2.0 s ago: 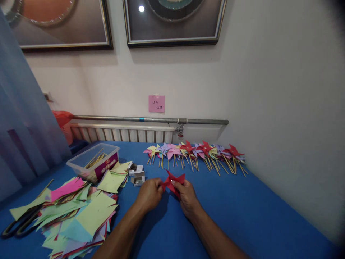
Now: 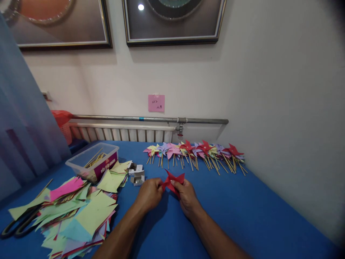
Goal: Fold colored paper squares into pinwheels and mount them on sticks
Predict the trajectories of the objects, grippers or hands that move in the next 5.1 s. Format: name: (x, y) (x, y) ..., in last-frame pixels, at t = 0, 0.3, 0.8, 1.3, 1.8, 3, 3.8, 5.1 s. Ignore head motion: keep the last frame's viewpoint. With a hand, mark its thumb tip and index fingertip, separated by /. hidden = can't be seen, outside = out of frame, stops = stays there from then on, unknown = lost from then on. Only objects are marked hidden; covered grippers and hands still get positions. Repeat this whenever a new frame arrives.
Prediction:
red paper pinwheel on a stick: (173, 181) (173, 181) (173, 181) (173, 180) (174, 180) (173, 179) (174, 180) (185, 175)
right hand: (170, 180)/(173, 179) (171, 179)/(173, 179) (171, 179)/(173, 179) (171, 179)/(173, 178) (171, 179)/(172, 178) (171, 177)/(174, 177) (171, 177)/(175, 178) (182, 172)/(185, 171)

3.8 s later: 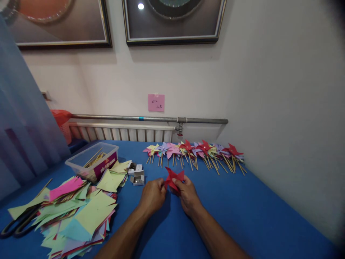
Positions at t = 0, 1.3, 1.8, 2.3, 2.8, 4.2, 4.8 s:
red paper pinwheel on a stick: (174, 179) (184, 174) (172, 160) (166, 158) (165, 149) (167, 147) (167, 147)
left hand: (162, 187)/(164, 192) (163, 189)/(164, 191) (163, 181)/(162, 185) (159, 181)/(160, 185) (160, 166)/(162, 169) (157, 193)/(158, 201) (106, 251)/(110, 246)
right hand: (171, 177)/(175, 177) (182, 171)/(185, 171) (172, 178)/(172, 182) (164, 191)/(163, 195) (164, 189)/(163, 193) (165, 187)/(164, 193) (164, 186)/(164, 192)

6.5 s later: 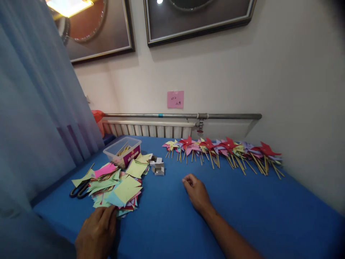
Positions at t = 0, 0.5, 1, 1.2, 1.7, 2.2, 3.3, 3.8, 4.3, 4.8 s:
red paper square: hidden hidden hidden hidden hidden (118, 201) (190, 175) (186, 178) (192, 179) (191, 179)
left hand: (113, 210)/(115, 207) (108, 206)/(110, 203) (114, 211)/(117, 207) (114, 207)/(117, 203) (112, 203)/(116, 205) (111, 199)/(112, 205) (182, 168)/(180, 172) (181, 167)/(179, 169) (183, 175)/(189, 177) (184, 174)/(189, 179)
right hand: (183, 179)/(184, 184) (183, 178)/(184, 183) (183, 178)/(184, 184) (183, 178)/(183, 183) (183, 178)/(184, 183) (183, 178)/(184, 183) (191, 169)/(187, 168) (186, 173)/(184, 171) (189, 172)/(187, 173) (189, 172)/(187, 175)

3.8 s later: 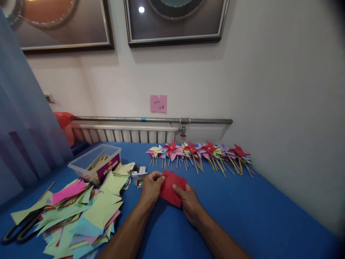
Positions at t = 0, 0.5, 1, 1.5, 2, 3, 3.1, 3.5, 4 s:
left hand: (167, 176)/(165, 178) (169, 185)/(175, 186) (170, 185)/(175, 189) (173, 183)/(170, 186) (174, 181)/(169, 186) (172, 178)/(168, 183) (173, 178)/(169, 183) (175, 182)/(168, 187) (174, 189)/(171, 190)
right hand: (172, 183)/(170, 180) (175, 181)/(173, 182) (175, 181)/(173, 184) (174, 184)/(172, 183) (173, 183)/(171, 184) (174, 184)/(171, 182) (174, 183)/(172, 181) (172, 185)/(169, 182) (169, 188)/(166, 187)

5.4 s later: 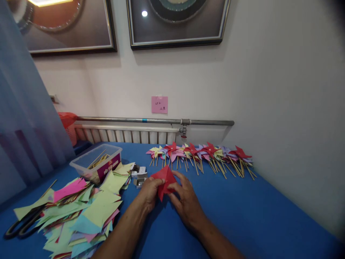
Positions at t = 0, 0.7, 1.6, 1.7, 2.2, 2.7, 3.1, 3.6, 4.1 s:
red paper square: (164, 181) (168, 184) (170, 184) (171, 184) (169, 185) (170, 186) (168, 184) (171, 186) (172, 186)
left hand: (167, 181)/(166, 183) (170, 187)/(168, 189) (174, 184)/(168, 188) (174, 184)/(168, 188) (171, 185)/(166, 189) (171, 185)/(166, 188) (168, 184)/(164, 186) (174, 186)/(168, 190) (174, 186)/(167, 189)
right hand: (170, 192)/(166, 190) (170, 188)/(174, 192) (174, 186)/(176, 176) (175, 184)/(177, 174) (176, 180)/(174, 189) (176, 178)/(176, 184) (178, 190)/(172, 187) (175, 183)/(175, 187) (173, 183)/(178, 169)

